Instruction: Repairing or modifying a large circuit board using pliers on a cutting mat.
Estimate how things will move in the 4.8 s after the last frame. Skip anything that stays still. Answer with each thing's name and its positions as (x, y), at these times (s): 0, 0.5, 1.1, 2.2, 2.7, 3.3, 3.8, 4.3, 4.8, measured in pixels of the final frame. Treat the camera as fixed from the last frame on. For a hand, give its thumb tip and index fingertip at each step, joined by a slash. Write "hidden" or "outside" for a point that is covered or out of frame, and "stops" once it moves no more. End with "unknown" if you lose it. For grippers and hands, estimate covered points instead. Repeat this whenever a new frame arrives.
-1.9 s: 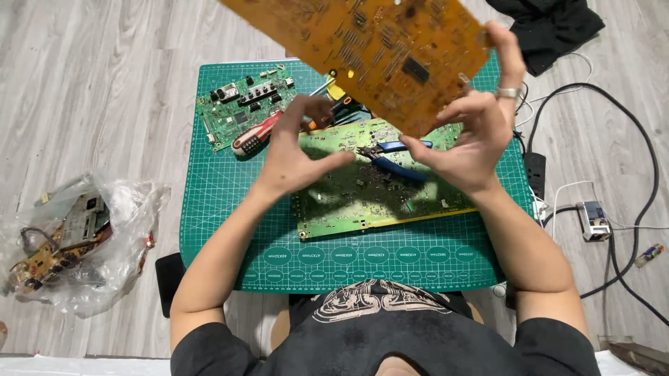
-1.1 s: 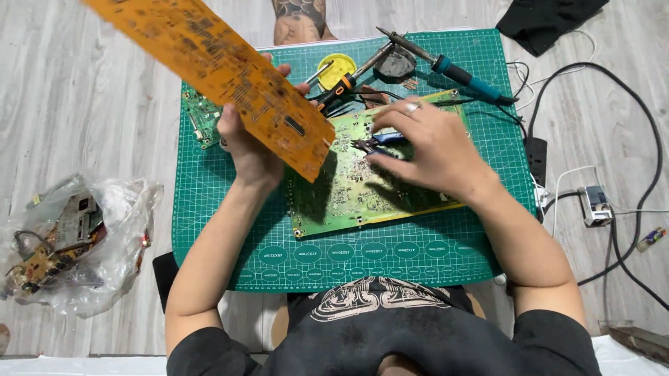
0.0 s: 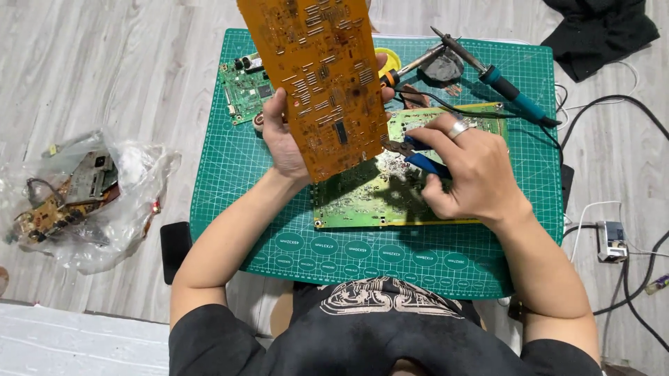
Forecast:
large orange circuit board: (314, 68) (314, 73) (296, 74) (284, 74) (266, 74) (264, 75) (263, 69) (248, 70) (261, 67)
blue-handled cutting pliers: (416, 155) (402, 164) (400, 161) (393, 179) (395, 164) (393, 167) (398, 160) stops
left hand: (286, 89)/(346, 45) (279, 92)/(351, 45) (262, 96)/(336, 42) (246, 95)/(322, 41) (252, 114)/(309, 49) (262, 117)/(316, 54) (249, 106)/(298, 43) (257, 126)/(303, 54) (260, 117)/(306, 49)
right hand: (430, 177)/(416, 132) (395, 170)/(402, 133) (390, 164)/(400, 127) (398, 166)/(383, 176) (382, 168)/(397, 135) (383, 167)/(399, 142) (385, 165)/(400, 139) (387, 166)/(398, 132) (387, 171)/(387, 139)

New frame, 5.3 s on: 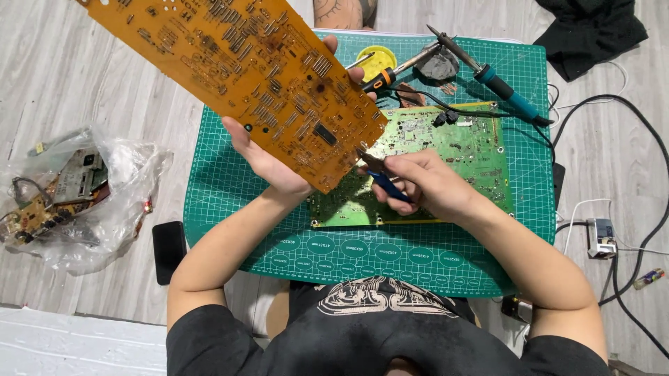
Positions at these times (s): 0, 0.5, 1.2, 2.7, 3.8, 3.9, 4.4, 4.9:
large orange circuit board: (246, 73) (247, 71) (214, 84) (237, 65) (281, 75) (283, 75) (284, 76) (277, 72)
blue-handled cutting pliers: (385, 178) (395, 170) (387, 167) (398, 161) (416, 148) (414, 150) (402, 162) (406, 156)
left hand: (228, 114)/(287, 42) (223, 102)/(284, 37) (257, 158)/(292, 65) (233, 111)/(282, 42) (248, 91)/(317, 41) (251, 91)/(320, 40) (255, 98)/(324, 44) (262, 109)/(320, 48)
right hand: (388, 162)/(378, 191) (383, 177)/(373, 158) (374, 164)/(387, 129) (386, 168)/(392, 132) (402, 150)/(412, 109) (400, 154)/(408, 113) (389, 165)/(397, 128) (395, 157)/(403, 121)

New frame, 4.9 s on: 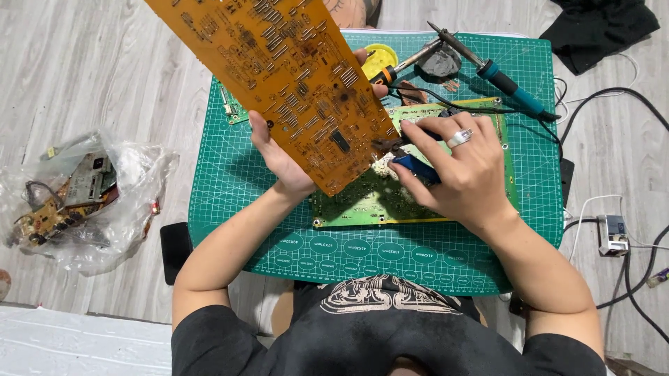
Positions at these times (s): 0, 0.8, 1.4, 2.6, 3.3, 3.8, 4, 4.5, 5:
large orange circuit board: (277, 75) (268, 73) (249, 75) (315, 82) (330, 83) (319, 84) stops
left hand: (262, 112)/(319, 50) (264, 118)/(316, 56) (274, 139)/(310, 66) (290, 133)/(356, 78) (301, 126)/(366, 80) (294, 125)/(369, 76) (289, 126)/(368, 74) (293, 123)/(362, 74) (302, 129)/(362, 76)
right hand: (396, 158)/(404, 122) (395, 155)/(409, 117) (394, 154)/(400, 119) (391, 159)/(401, 122) (395, 155)/(394, 129) (389, 157)/(393, 128) (388, 161)/(394, 133) (391, 173)/(401, 146) (388, 158)/(407, 132)

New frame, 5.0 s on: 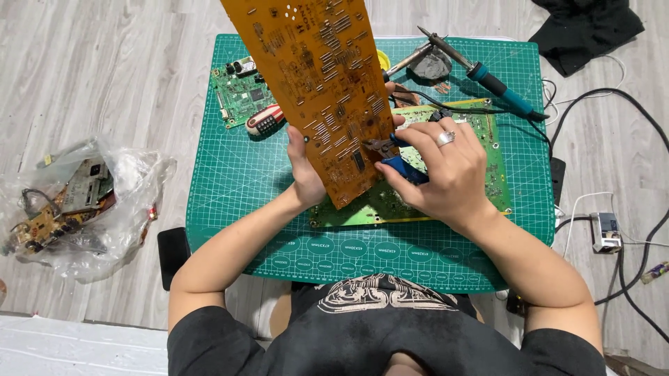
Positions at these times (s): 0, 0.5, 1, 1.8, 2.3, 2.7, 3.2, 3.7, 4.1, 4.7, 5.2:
large orange circuit board: (311, 84) (303, 83) (306, 83) (297, 82) (299, 85) (297, 84) (301, 81) (296, 80) (293, 82) (302, 80) (301, 80)
left hand: (297, 129)/(356, 75) (296, 139)/(354, 77) (298, 139)/(359, 78) (299, 141)/(350, 78) (305, 142)/(353, 80) (298, 143)/(353, 79) (293, 137)/(355, 78) (289, 137)/(351, 75) (294, 142)/(349, 78) (286, 136)/(355, 78) (287, 134)/(351, 76)
right hand: (383, 157)/(401, 131) (381, 165)/(399, 139) (384, 162)/(400, 136) (380, 159)/(398, 133) (377, 159)/(398, 134) (378, 161)/(397, 137) (393, 168)/(389, 160) (379, 161)/(397, 135) (377, 158)/(397, 132) (397, 162)/(388, 162) (379, 161)/(395, 132)

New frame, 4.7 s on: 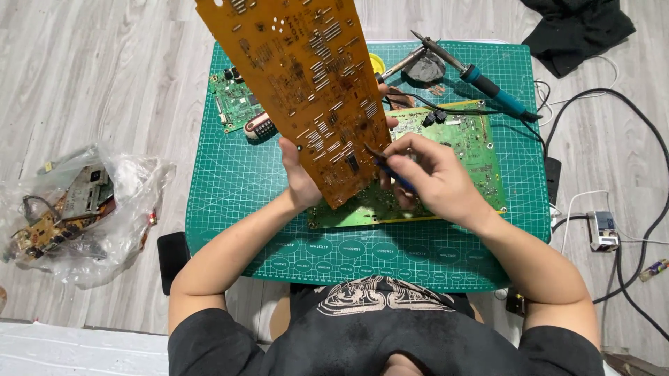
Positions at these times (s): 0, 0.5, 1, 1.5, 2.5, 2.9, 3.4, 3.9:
large orange circuit board: (299, 84) (297, 84) (287, 88) (279, 84) (270, 82) (263, 82) (257, 84) (250, 84)
left hand: (283, 139)/(351, 82) (284, 137)/(347, 80) (291, 152)/(346, 83) (279, 140)/(338, 78) (256, 127)/(311, 68) (253, 132)/(308, 71) (250, 139)/(314, 69) (252, 140)/(306, 71)
right hand: (394, 164)/(385, 164) (375, 163)/(391, 135) (376, 175)/(388, 151) (372, 166)/(390, 139) (376, 162)/(392, 137) (373, 161)/(389, 142) (381, 167)/(380, 162) (374, 168)/(390, 144)

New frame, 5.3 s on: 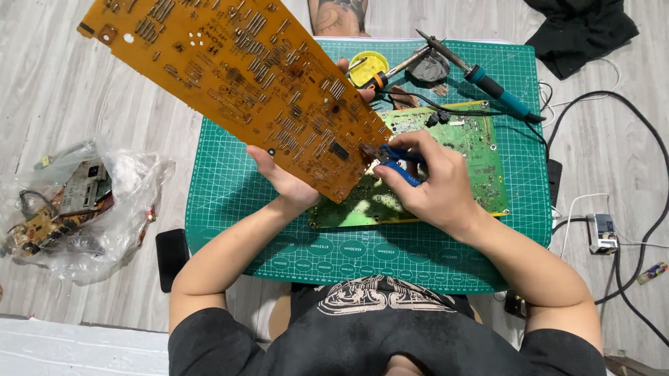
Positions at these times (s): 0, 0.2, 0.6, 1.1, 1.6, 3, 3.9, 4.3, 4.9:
large orange circuit board: (244, 81) (242, 83) (244, 84) (240, 86) (245, 80) (234, 97) (235, 94) (235, 91) (230, 97)
blue-handled cutting pliers: (394, 161) (392, 161) (388, 162) (390, 161) (391, 162) (388, 159) (385, 165) (386, 162) (381, 165)
left hand: (251, 145)/(302, 71) (253, 148)/(301, 72) (259, 151)/(306, 74) (260, 155)/(307, 74) (256, 149)/(303, 74) (274, 180)/(296, 87) (275, 176)/(297, 84) (270, 167)/(296, 79) (274, 181)/(294, 86)

